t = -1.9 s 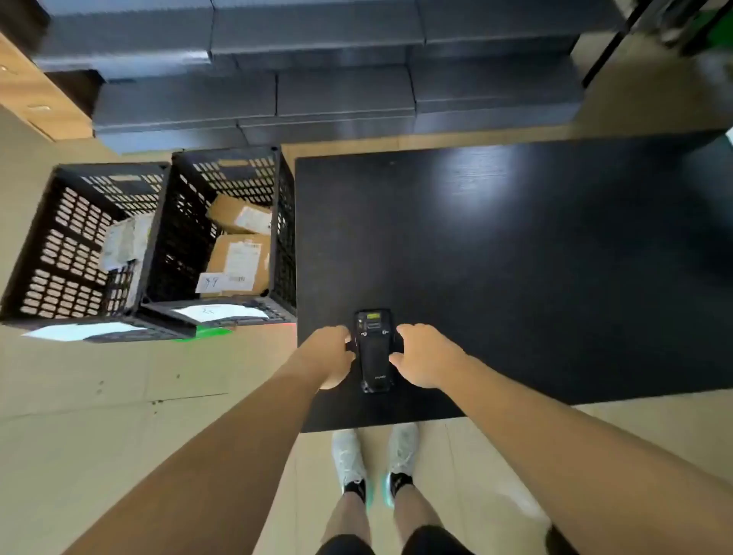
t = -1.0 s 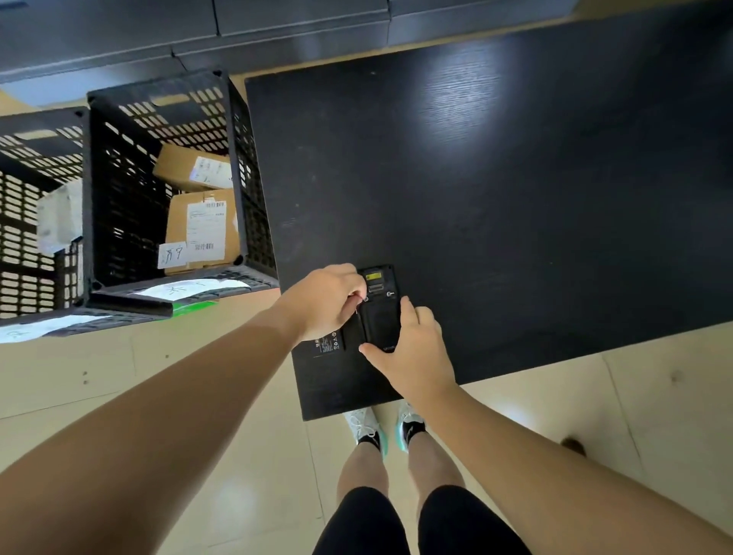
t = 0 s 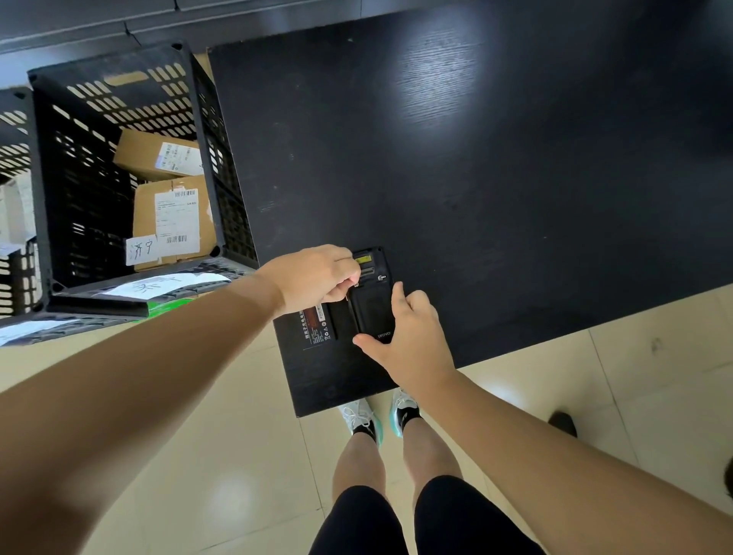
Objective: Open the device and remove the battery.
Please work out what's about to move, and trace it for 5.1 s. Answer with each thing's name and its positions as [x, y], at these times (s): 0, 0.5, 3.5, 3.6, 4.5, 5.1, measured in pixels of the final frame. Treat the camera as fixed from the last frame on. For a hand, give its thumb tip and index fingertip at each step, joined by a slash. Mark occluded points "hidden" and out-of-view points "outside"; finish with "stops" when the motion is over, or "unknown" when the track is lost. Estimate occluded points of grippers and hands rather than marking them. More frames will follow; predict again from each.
left hand: [336, 276]/[345, 282] [343, 275]/[341, 281] [405, 312]/[336, 286] [405, 317]/[338, 285] [394, 340]/[341, 301] [372, 321]/[353, 300]
right hand: [356, 328]/[401, 275] [356, 331]/[401, 275] [383, 268]/[381, 270] [391, 269]/[383, 269] [380, 290]/[365, 272] [382, 297]/[388, 269]

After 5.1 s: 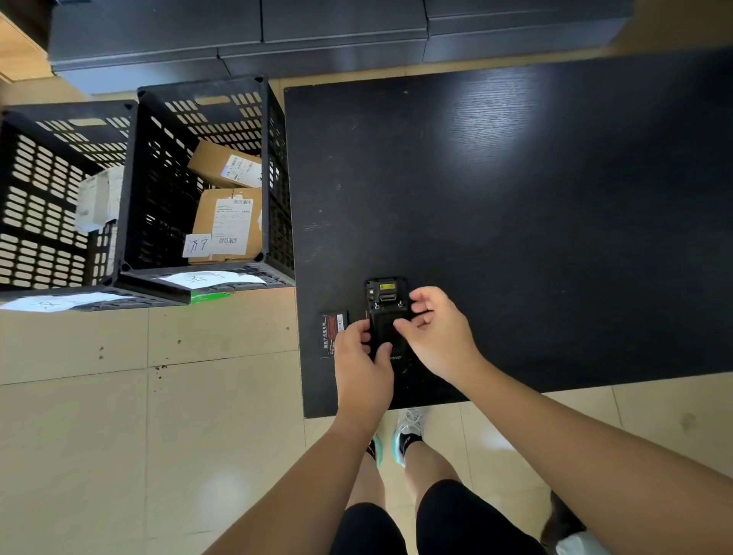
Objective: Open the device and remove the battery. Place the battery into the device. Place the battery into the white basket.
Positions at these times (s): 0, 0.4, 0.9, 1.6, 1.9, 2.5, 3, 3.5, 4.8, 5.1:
black battery cover: [388, 332] [390, 326] [462, 322] stops
black battery with red label: hidden hidden [390, 334] [390, 334] [390, 334] [390, 334] [391, 334] [390, 334] [391, 332] [406, 321]
left hand: [386, 343]/[372, 321] [386, 334]/[372, 313] [455, 331]/[436, 307] [463, 350]/[441, 317] [406, 346]/[394, 315] [379, 353]/[371, 326] [377, 363]/[370, 337] [382, 359]/[371, 332] [383, 351]/[378, 344] [395, 339]/[391, 328]
right hand: [398, 323]/[408, 298] [405, 320]/[410, 310] [472, 324]/[482, 309] [473, 332]/[481, 313] [439, 334]/[443, 311] [404, 352]/[408, 318] [406, 358]/[412, 326] [405, 355]/[413, 324] [404, 348]/[409, 335] [417, 340]/[424, 324]

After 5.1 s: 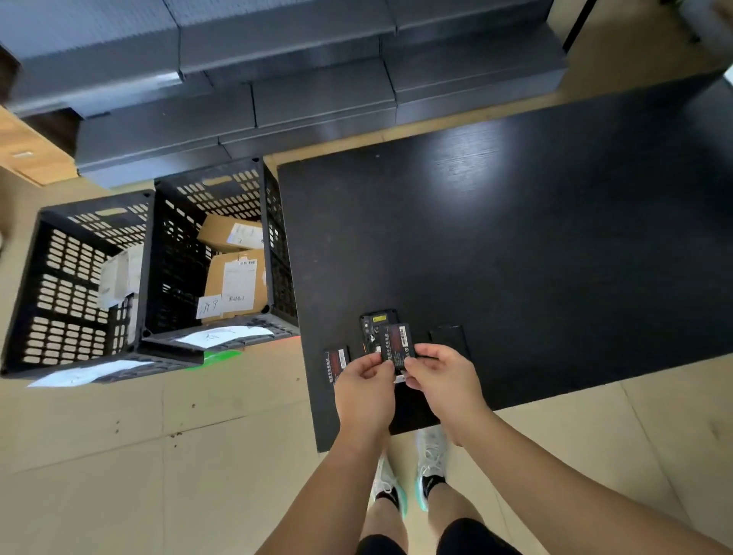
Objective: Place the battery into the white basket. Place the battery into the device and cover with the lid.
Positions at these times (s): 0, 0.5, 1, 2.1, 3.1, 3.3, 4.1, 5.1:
black battery with red label: [396, 347] outside outside outside outside outside outside outside
left hand: [389, 363]/[385, 355] outside outside outside outside outside outside outside
right hand: [408, 361]/[413, 347] outside outside outside outside outside outside outside

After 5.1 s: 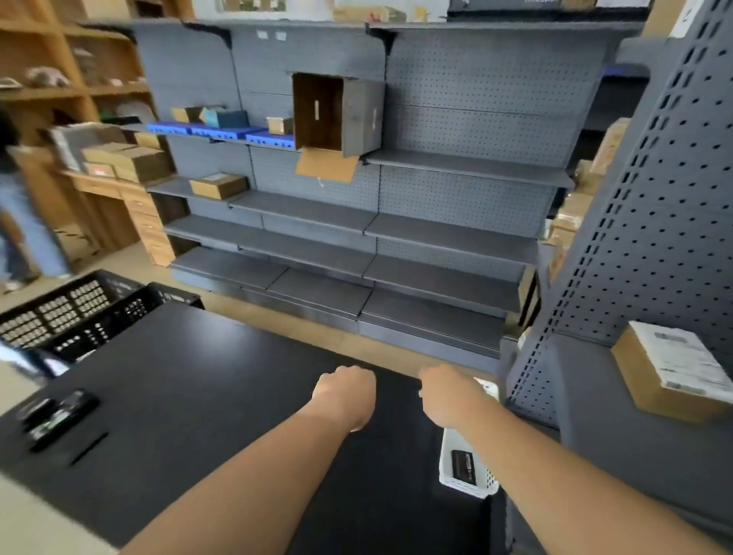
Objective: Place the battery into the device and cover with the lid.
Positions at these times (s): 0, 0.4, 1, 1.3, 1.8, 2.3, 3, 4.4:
black battery with red label: [37, 411] [37, 411] [37, 411] [37, 411] [37, 411] [37, 411] [37, 411] [51, 424]
left hand: [355, 393]/[359, 391] [54, 495]/[75, 478] outside outside outside outside outside/[10, 395] [30, 419]/[34, 420]
right hand: [431, 395]/[429, 393] [191, 420]/[189, 416] outside outside outside outside [11, 397]/[6, 403] [36, 423]/[46, 426]

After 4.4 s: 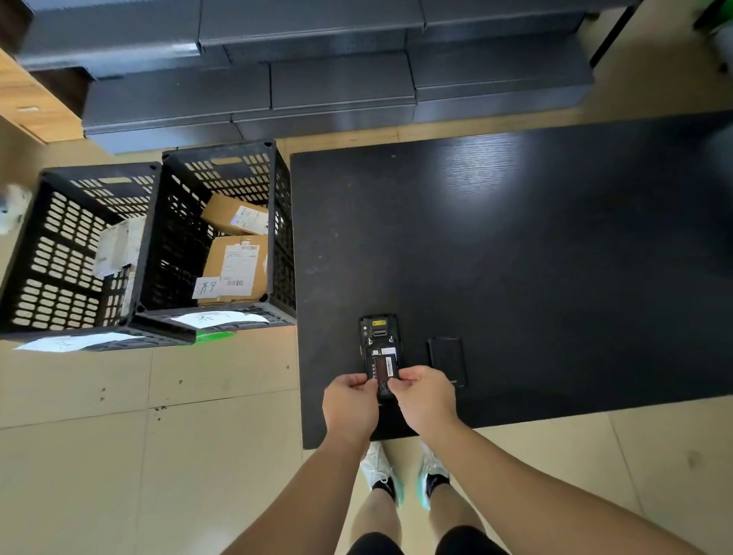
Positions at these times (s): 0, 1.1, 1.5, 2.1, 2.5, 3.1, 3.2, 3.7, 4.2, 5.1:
black battery cover: [448, 360] [448, 360] [448, 360] [446, 361] [444, 360] [449, 355] [448, 354] [434, 356] [383, 366] [382, 364]
left hand: [373, 381]/[372, 380] [376, 377]/[361, 373] [376, 383]/[363, 377] [435, 367]/[431, 358] [431, 374]/[426, 360] [433, 361]/[436, 363] [432, 357]/[425, 354] [421, 355]/[415, 350] [370, 367]/[366, 357] [365, 366]/[363, 354]
right hand: [390, 380]/[395, 375] [398, 374]/[407, 369] [397, 379]/[404, 370] [465, 363]/[467, 356] [467, 369]/[464, 360] [466, 365]/[470, 352] [466, 366]/[469, 351] [454, 368]/[449, 353] [401, 372]/[401, 361] [398, 368]/[398, 357]

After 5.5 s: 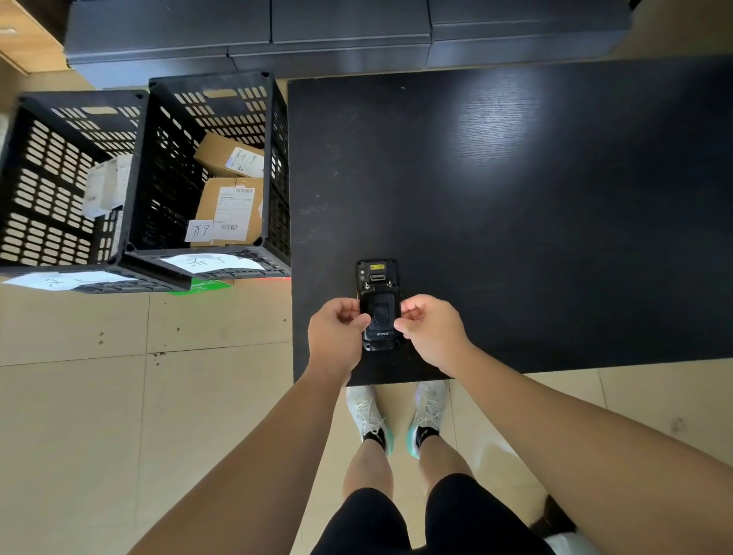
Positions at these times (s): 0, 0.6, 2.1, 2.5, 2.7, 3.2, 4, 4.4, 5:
left hand: [364, 317]/[361, 306] [367, 317]/[361, 305] [359, 283]/[361, 279] [361, 281]/[362, 284] [361, 281]/[360, 284] [344, 283]/[353, 287] [384, 303]/[352, 286] [382, 304]/[355, 293] [382, 304]/[355, 293]
right hand: [397, 323]/[398, 312] [397, 320]/[400, 314] [380, 293]/[400, 287] [380, 294]/[399, 288] [380, 294]/[398, 288] [379, 294]/[400, 287] [392, 293]/[402, 287] [402, 280]/[400, 282] [393, 281]/[397, 282]

